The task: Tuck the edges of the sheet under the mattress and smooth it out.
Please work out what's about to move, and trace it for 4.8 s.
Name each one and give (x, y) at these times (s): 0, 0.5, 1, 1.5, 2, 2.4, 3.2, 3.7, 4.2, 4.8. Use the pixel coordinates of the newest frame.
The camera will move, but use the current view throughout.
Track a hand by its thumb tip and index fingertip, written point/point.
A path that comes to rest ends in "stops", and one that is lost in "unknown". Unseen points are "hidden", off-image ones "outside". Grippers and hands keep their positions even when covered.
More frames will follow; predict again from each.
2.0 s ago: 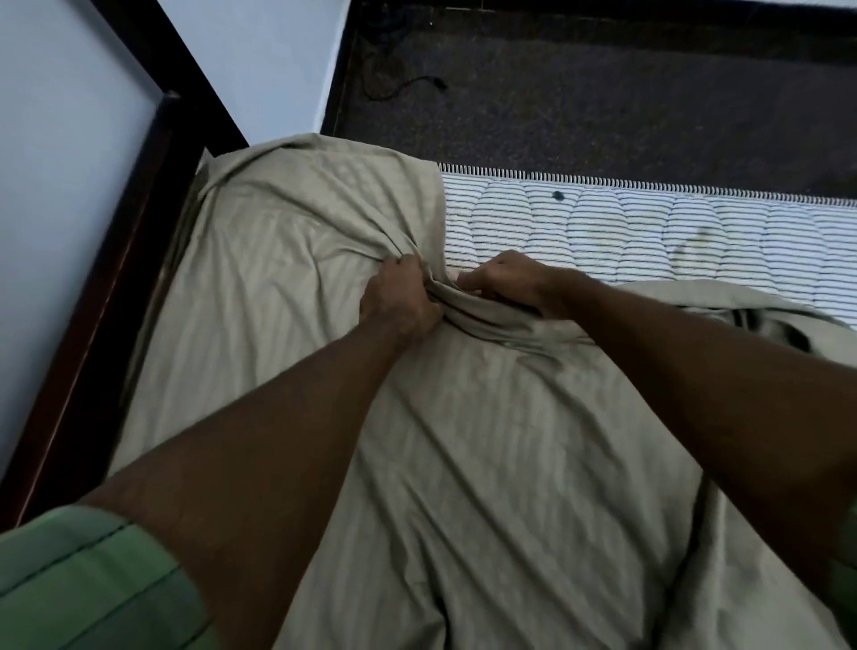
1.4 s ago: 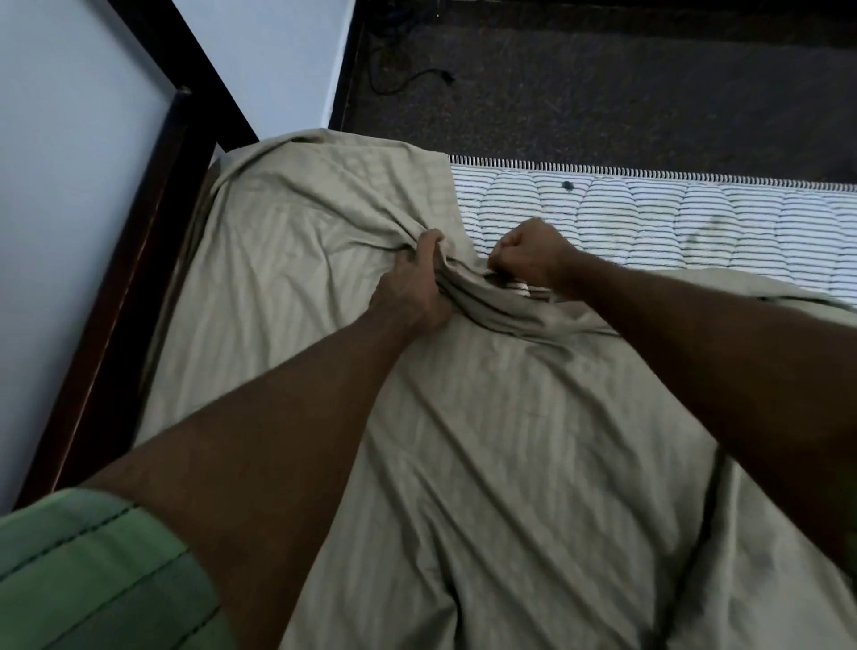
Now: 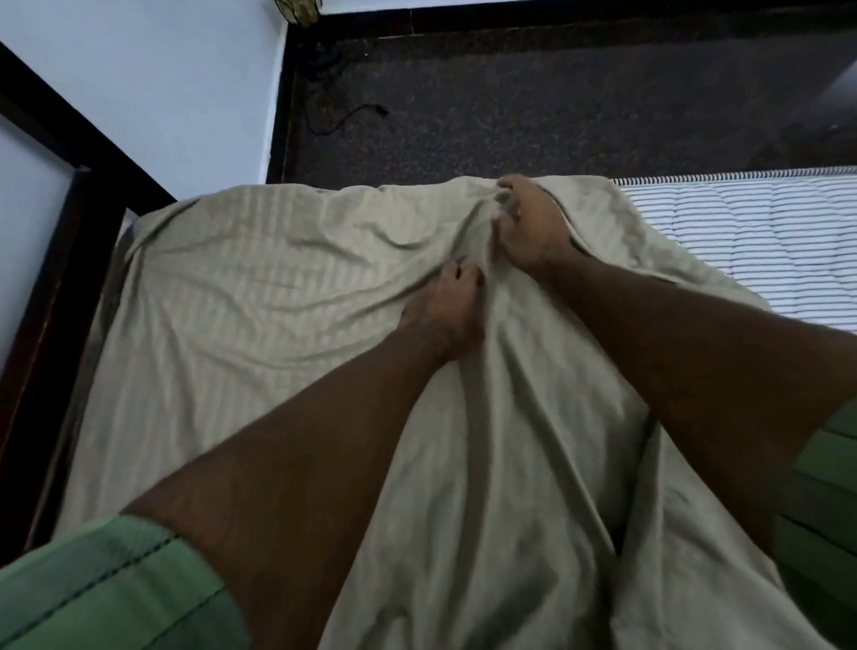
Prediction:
beige striped bed sheet: (462, 415) (500, 424) (563, 441) (580, 467) (589, 488) (597, 575) outside outside outside outside
left hand: (473, 316)/(477, 279) (528, 325)/(534, 289) (606, 332)/(603, 287) (616, 369)/(605, 337) (633, 587)/(614, 534) outside outside outside outside outside
right hand: (502, 215)/(501, 200) (639, 249)/(665, 223) (650, 246)/(651, 204) (634, 343)/(645, 300) (650, 619)/(669, 569) outside outside outside outside outside

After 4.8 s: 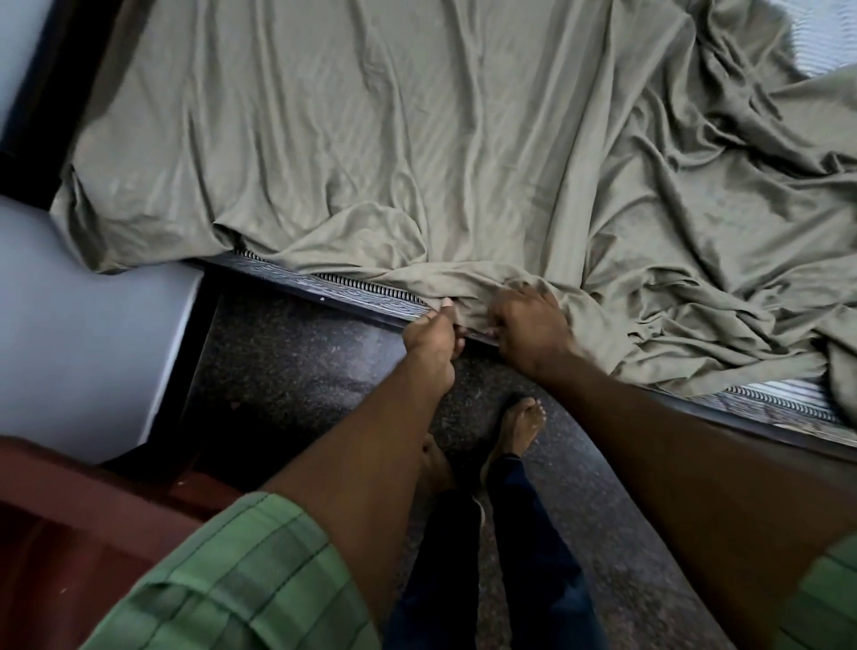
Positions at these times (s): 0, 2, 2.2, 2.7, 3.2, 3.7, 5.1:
beige striped bed sheet: (462, 154) (449, 203) (442, 201) (460, 178) (561, 165) (630, 132) outside
left hand: (449, 301)/(452, 317) (407, 436)/(374, 446) (411, 391)/(383, 385) (419, 324)/(431, 321) (549, 260)/(548, 259) (682, 199)/(667, 166) outside
right hand: (495, 333)/(495, 324) (468, 324)/(482, 318) (460, 330)/(474, 319) (480, 296)/(478, 272) (609, 246)/(616, 236) (699, 187)/(714, 161) outside

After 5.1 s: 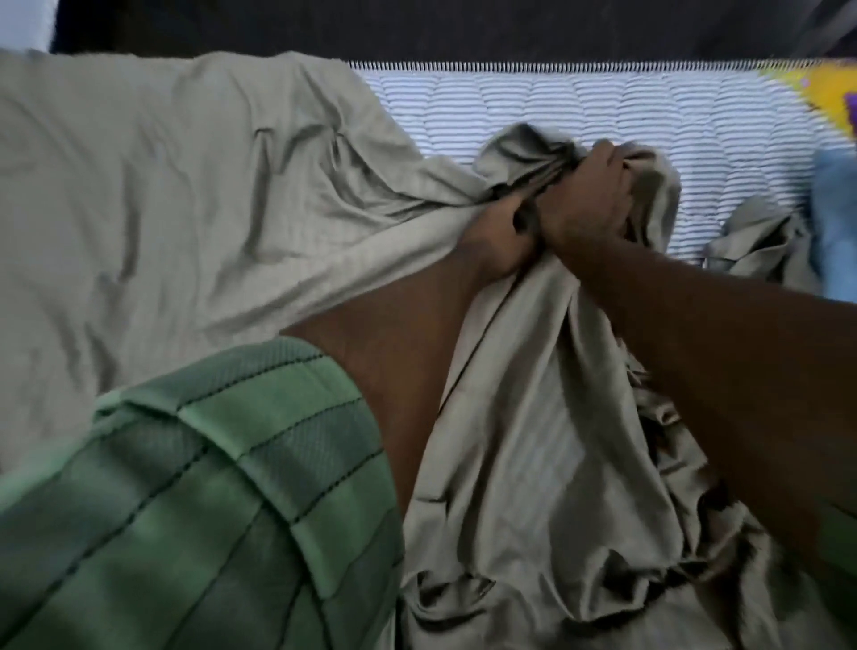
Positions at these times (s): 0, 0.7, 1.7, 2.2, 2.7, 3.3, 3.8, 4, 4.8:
beige striped bed sheet: (402, 248) (497, 290) (449, 254) (498, 305) (471, 412) (481, 497) (515, 593) (514, 606) outside
left hand: (542, 230)/(531, 209) (532, 136)/(500, 91) (605, 257)/(573, 234) (658, 306)/(647, 277) (658, 524)/(603, 487) outside outside outside outside
right hand: (589, 164)/(596, 152) (569, 95)/(577, 93) (633, 242)/(691, 241) (726, 254)/(756, 202) (667, 477)/(659, 460) (772, 602)/(752, 567) outside outside/(759, 647) outside

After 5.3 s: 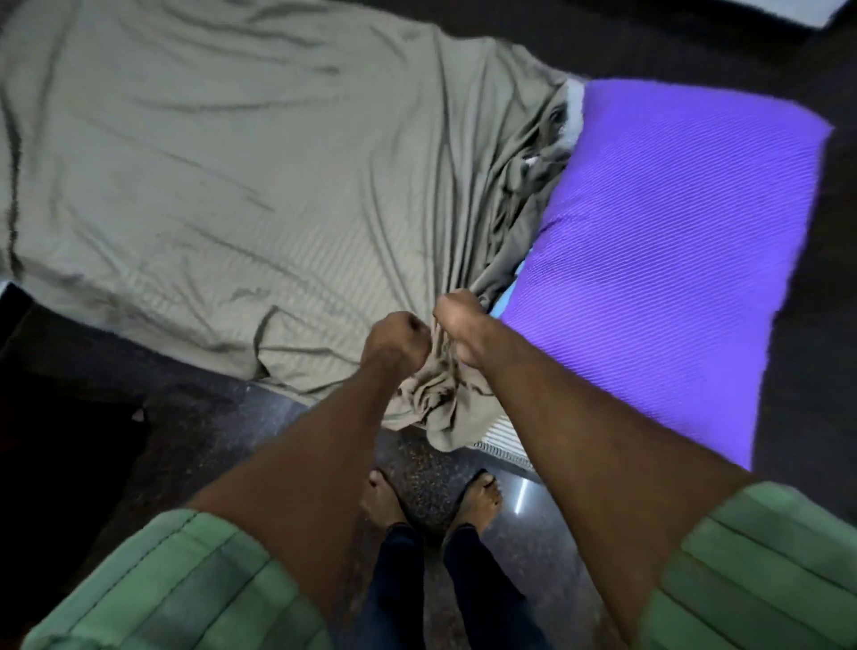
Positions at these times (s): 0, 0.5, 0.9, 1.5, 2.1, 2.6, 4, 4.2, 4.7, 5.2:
beige striped bed sheet: (281, 194) (281, 194) (281, 194) (281, 194) (281, 194) (281, 194) (251, 170) (256, 283) (504, 337) (522, 361)
purple dotted pillow: (676, 255) (676, 255) (622, 276) (609, 290) (635, 255) (487, 139) (401, 249) stops
light blue pillow: (505, 298) (505, 298) (505, 298) (598, 438) (643, 449) (454, 318) (383, 320) stops
left hand: (421, 331)/(423, 335) (594, 250)/(583, 256) (656, 258)/(567, 218) (621, 287)/(533, 250) (632, 215)/(570, 229) (457, 82)/(412, 87) (506, 365)/(470, 356) (509, 395)/(462, 380) (590, 443)/(562, 430) (583, 445)/(547, 453)
right hand: (439, 309)/(432, 311) (649, 250)/(692, 247) (685, 264)/(740, 316) (662, 291)/(708, 324) (743, 190)/(809, 256) (532, 39)/(608, 119) (521, 344)/(500, 327) (502, 362)/(501, 365) (586, 425)/(581, 413) (613, 448)/(599, 439)

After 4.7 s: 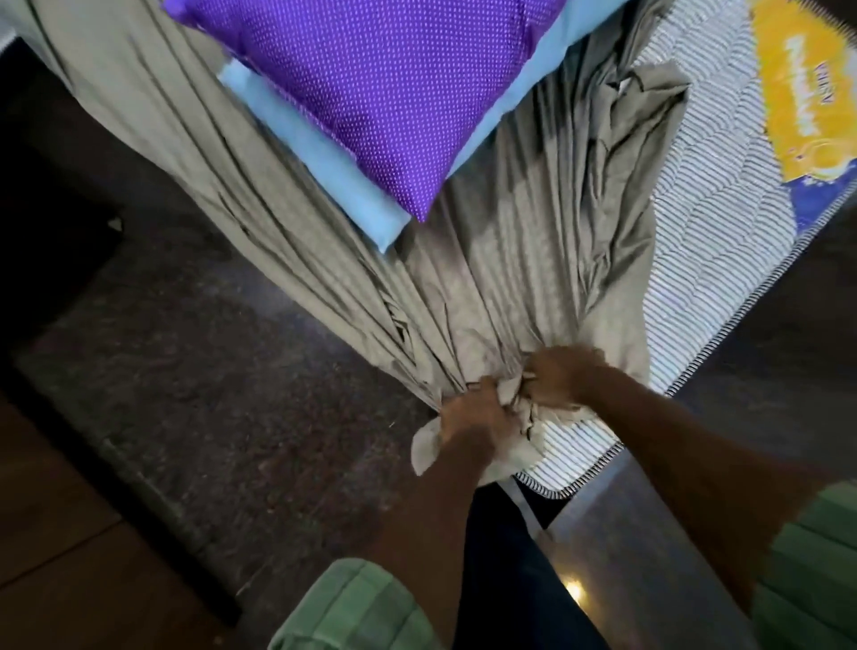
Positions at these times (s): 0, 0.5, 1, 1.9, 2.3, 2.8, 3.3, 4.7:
beige striped bed sheet: (469, 255) (475, 288) (492, 305) (562, 292) (542, 289) (572, 268) (609, 228) (760, 107)
left hand: (511, 406)/(491, 383) (502, 404)/(464, 399) (548, 439)/(520, 441) (704, 328)/(687, 304) (676, 237)/(658, 225) (757, 225)/(740, 237) (721, 210)/(701, 208) outside
right hand: (516, 386)/(522, 373) (539, 422)/(530, 408) (589, 397)/(608, 395) (693, 287)/(696, 265) (667, 227)/(655, 201) (724, 182)/(719, 141) (769, 155)/(753, 147) outside

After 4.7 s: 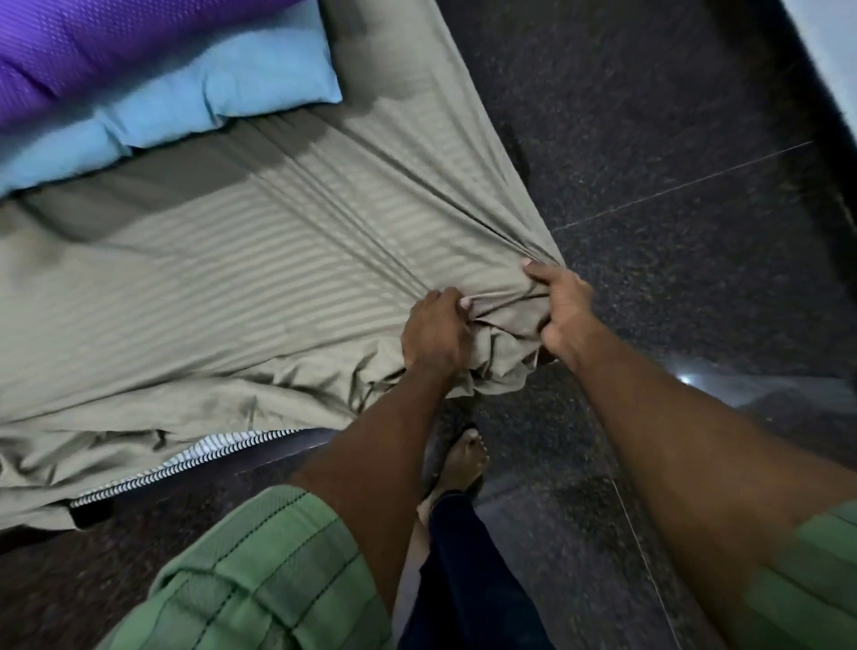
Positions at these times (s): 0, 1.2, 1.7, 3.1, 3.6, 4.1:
beige striped bed sheet: (281, 255) (203, 317) (178, 329) (116, 347) (53, 375) (57, 354)
left hand: (462, 299)/(459, 308) (372, 407)/(374, 386) (269, 446)/(265, 416) (111, 519)/(122, 491) outside outside
right hand: (516, 272)/(525, 272) (433, 401)/(435, 378) (408, 378)/(410, 353) (90, 513)/(150, 489) outside outside

